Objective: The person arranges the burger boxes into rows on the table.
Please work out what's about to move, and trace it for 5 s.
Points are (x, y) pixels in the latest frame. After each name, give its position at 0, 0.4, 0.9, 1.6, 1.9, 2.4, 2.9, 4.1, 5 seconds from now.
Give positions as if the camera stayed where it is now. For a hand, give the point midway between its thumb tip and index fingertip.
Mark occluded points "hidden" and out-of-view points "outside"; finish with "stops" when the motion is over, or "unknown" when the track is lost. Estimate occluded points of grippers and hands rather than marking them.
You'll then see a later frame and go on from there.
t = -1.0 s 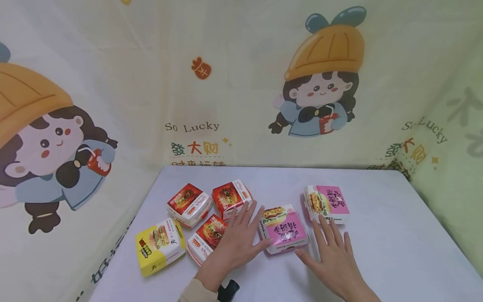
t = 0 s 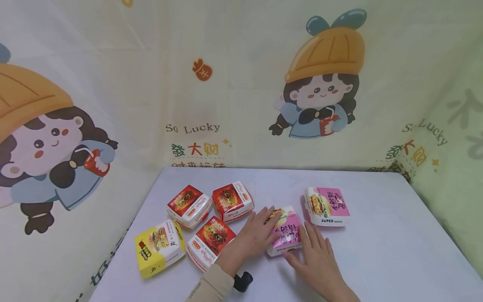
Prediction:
pink burger box: (282, 231) (282, 231) (281, 231) (281, 237) (281, 241) (280, 246) (280, 242) (280, 237) (281, 246)
left hand: (281, 225) (281, 227) (280, 227) (275, 240) (273, 240) (272, 242) (270, 239) (272, 243) (275, 247)

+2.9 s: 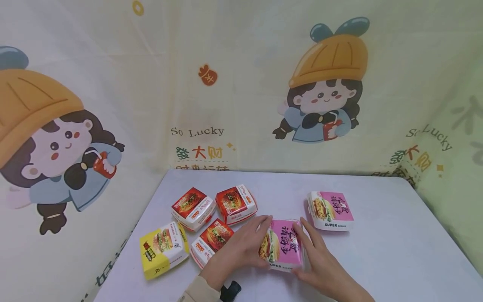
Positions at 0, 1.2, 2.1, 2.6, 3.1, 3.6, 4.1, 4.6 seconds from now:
pink burger box: (283, 245) (283, 240) (284, 249) (286, 259) (285, 255) (285, 251) (288, 249) (290, 249)
left hand: (273, 242) (275, 246) (278, 250) (281, 256) (281, 255) (284, 252) stops
right hand: (293, 249) (298, 243) (290, 249) (288, 249) (287, 251) (287, 257) (290, 255) (290, 254)

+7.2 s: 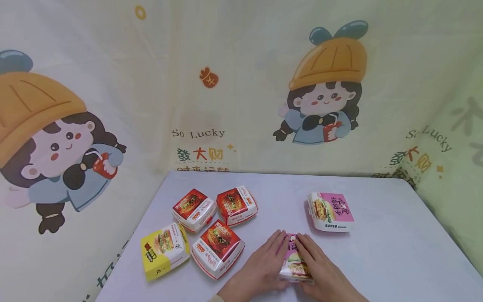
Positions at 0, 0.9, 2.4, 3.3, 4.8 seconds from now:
pink burger box: (294, 258) (295, 260) (299, 264) (300, 266) (301, 269)
right hand: (298, 265) (298, 267) (298, 271) (299, 273) (320, 249)

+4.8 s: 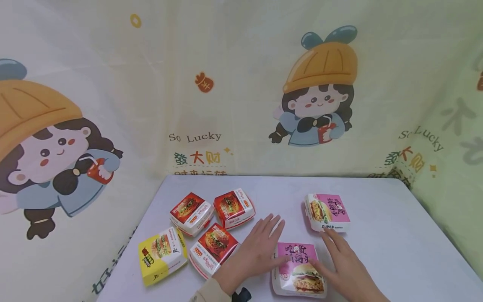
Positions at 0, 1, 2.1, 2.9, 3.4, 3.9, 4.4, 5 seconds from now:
pink burger box: (327, 212) (327, 212) (327, 213) (327, 213) (326, 212) (320, 211) (316, 211) (307, 212)
right hand: (316, 249) (331, 230) (334, 223) (328, 219) (327, 221) (324, 219) (318, 218) (310, 217)

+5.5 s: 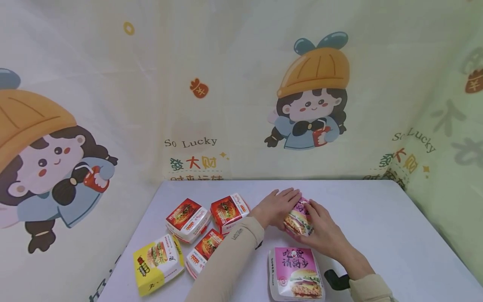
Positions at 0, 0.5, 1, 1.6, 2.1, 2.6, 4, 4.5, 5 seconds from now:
pink burger box: (300, 218) (296, 218) (296, 215) (296, 214) (295, 214) (295, 214) (293, 220) stops
left hand: (296, 215) (293, 215) (294, 214) (293, 214) (293, 215) (293, 215) (290, 223) stops
right hand: (302, 221) (299, 222) (301, 221) (298, 221) (297, 221) (298, 221) (295, 226) stops

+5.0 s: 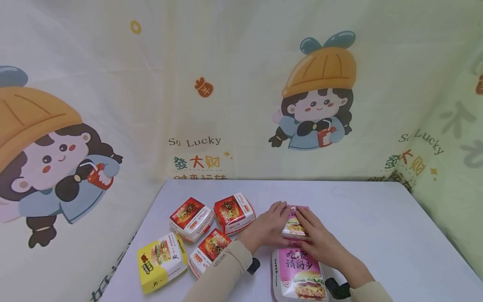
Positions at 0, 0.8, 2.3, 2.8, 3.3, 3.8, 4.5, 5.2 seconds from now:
left hand: (293, 226) (291, 228) (290, 230) (289, 230) (281, 227) (267, 230) (250, 241) (229, 248)
right hand: (297, 229) (300, 229) (299, 231) (299, 231) (298, 230) (294, 234) (284, 242) (265, 251)

